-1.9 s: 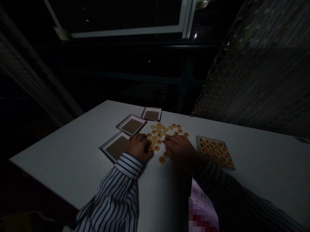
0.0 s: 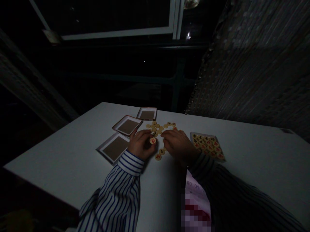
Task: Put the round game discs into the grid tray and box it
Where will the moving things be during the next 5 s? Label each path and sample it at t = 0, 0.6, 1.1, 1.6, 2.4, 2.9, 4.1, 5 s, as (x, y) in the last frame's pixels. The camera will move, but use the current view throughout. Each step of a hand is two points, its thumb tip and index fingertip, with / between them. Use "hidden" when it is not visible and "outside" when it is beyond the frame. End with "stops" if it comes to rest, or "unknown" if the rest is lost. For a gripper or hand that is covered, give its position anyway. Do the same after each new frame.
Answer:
round wooden disc with red character: (153, 140) (162, 144) (173, 140) (184, 136) (186, 139) (187, 138) (186, 137) (189, 140)
left hand: (154, 144)/(153, 138) (163, 147)/(163, 140) (174, 144)/(173, 137) (184, 140)/(185, 134) (186, 141)/(186, 136) (188, 143)/(185, 135) (186, 136)/(182, 136) (188, 138)/(183, 137)
right hand: (165, 141)/(161, 137) (184, 134)/(179, 129) (191, 133)/(185, 129) (199, 127)/(193, 123) (192, 137)/(188, 136) (192, 137)/(187, 136) (190, 137)/(185, 134) (191, 137)/(184, 138)

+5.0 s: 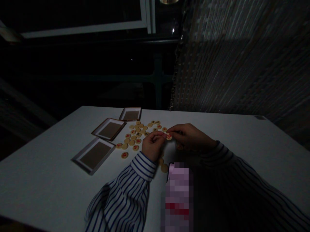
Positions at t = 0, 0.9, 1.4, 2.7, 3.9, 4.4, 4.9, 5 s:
round wooden disc with red character: (169, 137) (168, 135) (169, 135) (168, 133) (185, 132) (184, 135) stops
left hand: (168, 135)/(164, 134) (166, 134)/(163, 133) (169, 135)/(167, 133) (167, 133)/(165, 131) (174, 149)/(175, 144) stops
right hand: (171, 134)/(165, 135) (170, 134)/(167, 132) (171, 134)/(166, 132) (169, 137)/(165, 129) (186, 134)/(184, 131) (186, 136)/(183, 133) stops

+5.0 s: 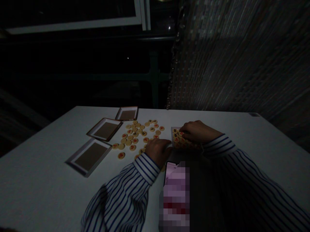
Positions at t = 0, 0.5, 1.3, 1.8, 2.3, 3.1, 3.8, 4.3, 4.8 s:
left hand: (171, 148)/(171, 142) (170, 148)/(171, 143) (170, 149)/(171, 143) (171, 148)/(171, 143) (170, 148)/(171, 143) (163, 129)/(161, 127) (154, 113)/(154, 112) (158, 124)/(155, 124) (156, 126)/(156, 126)
right hand: (184, 134)/(181, 133) (185, 135)/(183, 136) (186, 135)/(183, 136) (186, 136)/(183, 136) (185, 134)/(182, 134) (190, 118)/(184, 117) (189, 121)/(183, 121) (177, 117)/(173, 116) (179, 119)/(176, 117)

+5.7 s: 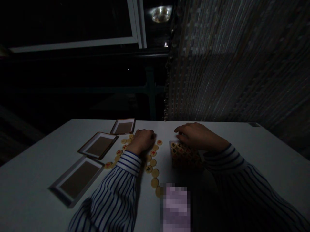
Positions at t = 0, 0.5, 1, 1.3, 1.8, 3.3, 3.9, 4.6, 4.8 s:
round wooden disc with red character: hidden (160, 134) (161, 134) (161, 134) (161, 134) (162, 133) (169, 130) (172, 129) (173, 128)
left hand: (154, 138)/(153, 138) (162, 133)/(162, 131) (163, 133)/(163, 130) (163, 133)/(163, 130) (163, 134)/(163, 130) (164, 133)/(165, 129) (170, 131)/(171, 125) (173, 131)/(173, 125) (171, 127)/(170, 124)
right hand: (178, 135)/(175, 132) (185, 139)/(179, 139) (185, 149)/(179, 147) (184, 149)/(179, 148) (184, 150)/(179, 149) (182, 140)/(181, 139) (176, 130)/(172, 130) stops

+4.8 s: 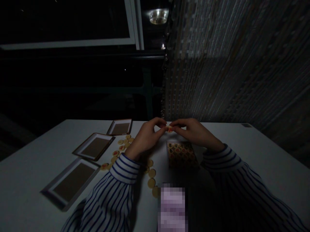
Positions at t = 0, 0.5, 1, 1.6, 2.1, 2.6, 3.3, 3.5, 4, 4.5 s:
round wooden disc with red character: (170, 128) (170, 130) (168, 128) (169, 127) (169, 128) (170, 130) (168, 127) (168, 128) (170, 130) (172, 141)
left hand: (168, 127)/(167, 124) (168, 128)/(166, 127) (167, 126)/(165, 123) (167, 126)/(166, 123) (168, 127)/(170, 127) (169, 128)/(170, 130) (167, 126)/(169, 128) (167, 127)/(169, 128) (165, 129)/(167, 129) (164, 136)/(166, 137)
right hand: (173, 128)/(168, 129) (172, 129)/(166, 129) (173, 127)/(168, 125) (171, 128)/(168, 125) (173, 128)/(168, 127) (173, 127)/(168, 128) (169, 131)/(166, 125) (169, 132)/(166, 126) (171, 133)/(169, 128) (174, 143)/(171, 140)

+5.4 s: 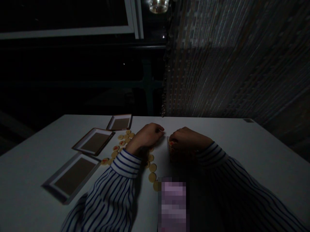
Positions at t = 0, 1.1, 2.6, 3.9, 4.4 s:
left hand: (163, 133)/(165, 132) (163, 133)/(165, 131) (156, 123)/(156, 124) (122, 128)/(122, 129) (102, 139)/(105, 137)
right hand: (174, 144)/(174, 144) (175, 145)/(175, 146) (180, 130)/(181, 134) (172, 130)/(172, 132) (165, 132)/(163, 131)

